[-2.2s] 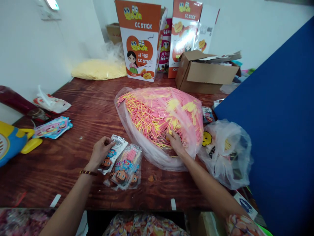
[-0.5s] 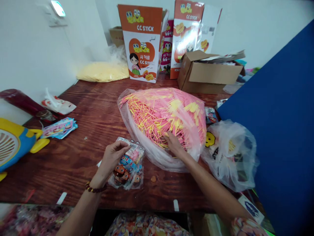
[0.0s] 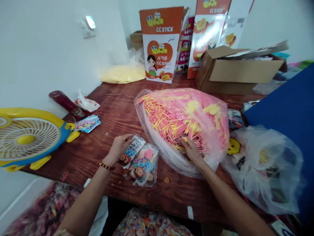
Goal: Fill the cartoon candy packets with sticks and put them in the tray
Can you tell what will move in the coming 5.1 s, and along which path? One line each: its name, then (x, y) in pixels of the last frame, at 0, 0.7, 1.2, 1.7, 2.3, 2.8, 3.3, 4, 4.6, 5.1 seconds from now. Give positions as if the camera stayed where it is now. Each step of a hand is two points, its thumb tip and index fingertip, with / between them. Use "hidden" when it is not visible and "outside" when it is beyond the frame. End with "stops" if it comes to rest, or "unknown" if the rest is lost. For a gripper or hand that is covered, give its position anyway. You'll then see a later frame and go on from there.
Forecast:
cartoon candy packet: (132, 149) (147, 158) (152, 160) (156, 158) (156, 154) (157, 148) (141, 161) (147, 163) stops
cartoon candy packet: hidden hidden (129, 150) (129, 150) (129, 150) (129, 150) (129, 150) (129, 150) (136, 147) (134, 146)
bunch of pink and yellow sticks: (185, 140) (172, 132) (172, 135) (178, 136) (161, 148) (160, 142) (145, 151) (150, 155) stops
left hand: (133, 138)/(135, 137) (155, 143)/(152, 147) (160, 147)/(155, 156) (162, 145)/(159, 153) (163, 142)/(163, 144) (157, 142)/(158, 138) (144, 153)/(143, 151) (131, 145)/(129, 142) (133, 143)/(130, 141) unknown
right hand: (181, 139)/(180, 140) (166, 134)/(163, 135) (168, 139)/(167, 140) (175, 131)/(171, 132) (163, 146)/(161, 130) (166, 137)/(166, 140) (152, 148)/(154, 153) (179, 143)/(179, 147) (192, 134)/(187, 133) (191, 133)/(185, 134)

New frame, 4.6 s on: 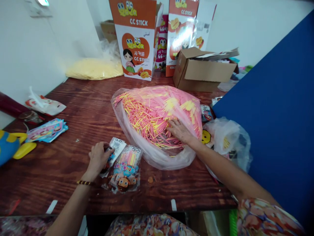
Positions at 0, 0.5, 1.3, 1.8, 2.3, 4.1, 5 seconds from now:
cartoon candy packet: (113, 153) (109, 153) (101, 151) (105, 154) (114, 154) (124, 160) (139, 159)
bunch of pink and yellow sticks: hidden hidden hidden hidden hidden (170, 133) (160, 136)
right hand: (171, 131)/(167, 130) (171, 130)/(166, 131) (164, 129)/(166, 134) (164, 130)/(170, 135) unknown

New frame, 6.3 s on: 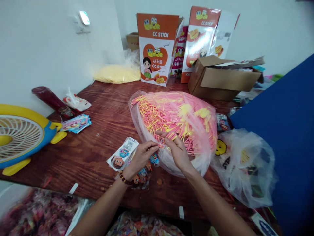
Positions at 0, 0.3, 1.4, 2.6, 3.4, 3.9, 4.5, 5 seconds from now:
cartoon candy packet: (154, 157) (156, 153) (139, 163) (142, 163) stops
cartoon candy packet: hidden hidden hidden (125, 151) (133, 152) (133, 152) (127, 151) (124, 151)
bunch of pink and yellow sticks: (167, 139) (161, 145) (144, 156) stops
left hand: (159, 147)/(159, 150) (161, 143)/(161, 145) (139, 154)/(138, 148) (125, 142)/(124, 141) (174, 131)/(177, 130) (137, 137)/(137, 134) (126, 144)/(121, 141) (123, 143)/(120, 139)
right hand: (165, 137)/(161, 134) (163, 144)/(159, 130) (169, 140)/(167, 143) (175, 127)/(175, 132) (175, 141)/(173, 143) (175, 147)/(173, 145) (175, 142)/(174, 143) (176, 138)/(177, 140)

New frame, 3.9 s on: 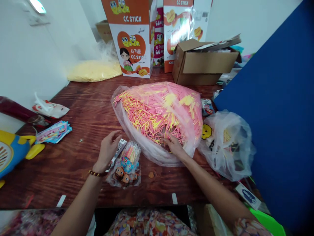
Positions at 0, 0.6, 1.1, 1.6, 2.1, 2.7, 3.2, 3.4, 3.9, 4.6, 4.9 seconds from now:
cartoon candy packet: (116, 153) (112, 153) (109, 153) (106, 153) (104, 153) (104, 152) (96, 143) (108, 148) (138, 154) (147, 154) (146, 153)
bunch of pink and yellow sticks: hidden hidden hidden hidden hidden (170, 132) (169, 132) (169, 134) (163, 131) (171, 126) (164, 132)
left hand: (121, 136)/(122, 133) (113, 145)/(108, 143) (109, 144)/(106, 141) (107, 143)/(108, 143) (103, 143)/(104, 144) (102, 142)/(103, 142) (98, 134)/(96, 134) (114, 134)/(111, 133) (148, 139)/(146, 143) (151, 142)/(150, 149) (152, 140)/(152, 146)
right hand: (163, 139)/(161, 138) (163, 134)/(162, 135) (163, 130)/(164, 132) (165, 131)/(166, 132) (161, 132)/(160, 133) (164, 133)/(163, 132) (165, 131)/(165, 129) (165, 132)/(164, 131) (157, 132)/(159, 135) (172, 119)/(171, 118) (165, 126)/(162, 127)

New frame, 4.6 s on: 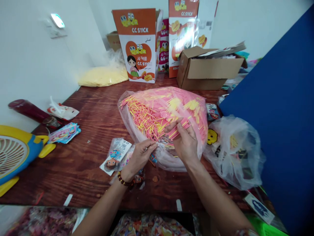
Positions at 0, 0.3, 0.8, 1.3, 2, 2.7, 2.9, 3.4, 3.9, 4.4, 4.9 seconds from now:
cartoon candy packet: (154, 156) (154, 155) (155, 150) (158, 141) (130, 158) (130, 167) (134, 167) (133, 171) (129, 176) hidden hidden
stack of filled candy packets: (134, 173) (134, 173) (134, 173) (134, 173) (134, 173) (134, 173) (135, 171) (134, 171) (132, 174) (129, 169) (130, 170)
bunch of pink and yellow sticks: (177, 130) (170, 135) (159, 143) (162, 136) (132, 148) (130, 160) (135, 159) (135, 162) (130, 173) hidden hidden
left hand: (157, 145)/(155, 152) (157, 143)/(157, 149) (159, 138)/(160, 142) (157, 137)/(159, 136) (136, 152)/(136, 152) (129, 167)/(128, 156) (131, 164)/(129, 154) (133, 167)/(133, 155) (129, 180)/(122, 158) (119, 176)/(115, 159) (124, 176)/(119, 159)
right hand: (178, 123)/(177, 122) (171, 129)/(167, 131) (161, 140)/(159, 126) (166, 137)/(169, 141) (134, 149)/(138, 148) (133, 161)/(135, 164) (142, 166)/(143, 164) (134, 165)/(137, 161) (128, 185)/(133, 165) (137, 176)/(129, 163) (139, 179)/(131, 162)

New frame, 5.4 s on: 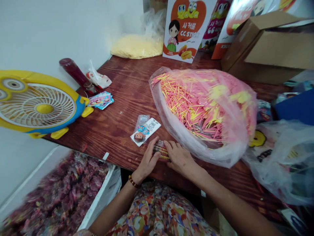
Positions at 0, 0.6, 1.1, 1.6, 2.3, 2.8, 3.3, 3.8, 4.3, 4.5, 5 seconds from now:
stack of filled candy packets: (161, 151) (164, 147) (120, 154) (77, 191) outside outside (39, 226) (26, 234) hidden hidden hidden
left hand: (158, 150)/(158, 137) (144, 146)/(144, 137) (123, 175)/(120, 153) (75, 210)/(80, 187) outside outside outside/(32, 231) outside/(25, 234) unknown
right hand: (170, 161)/(164, 142) (164, 156)/(162, 137) (115, 165)/(122, 143) (76, 190)/(79, 173) outside outside/(30, 225) outside/(30, 233) (85, 209)/(83, 212) (107, 199)/(102, 203) (115, 193)/(111, 196) (151, 190)/(146, 191)

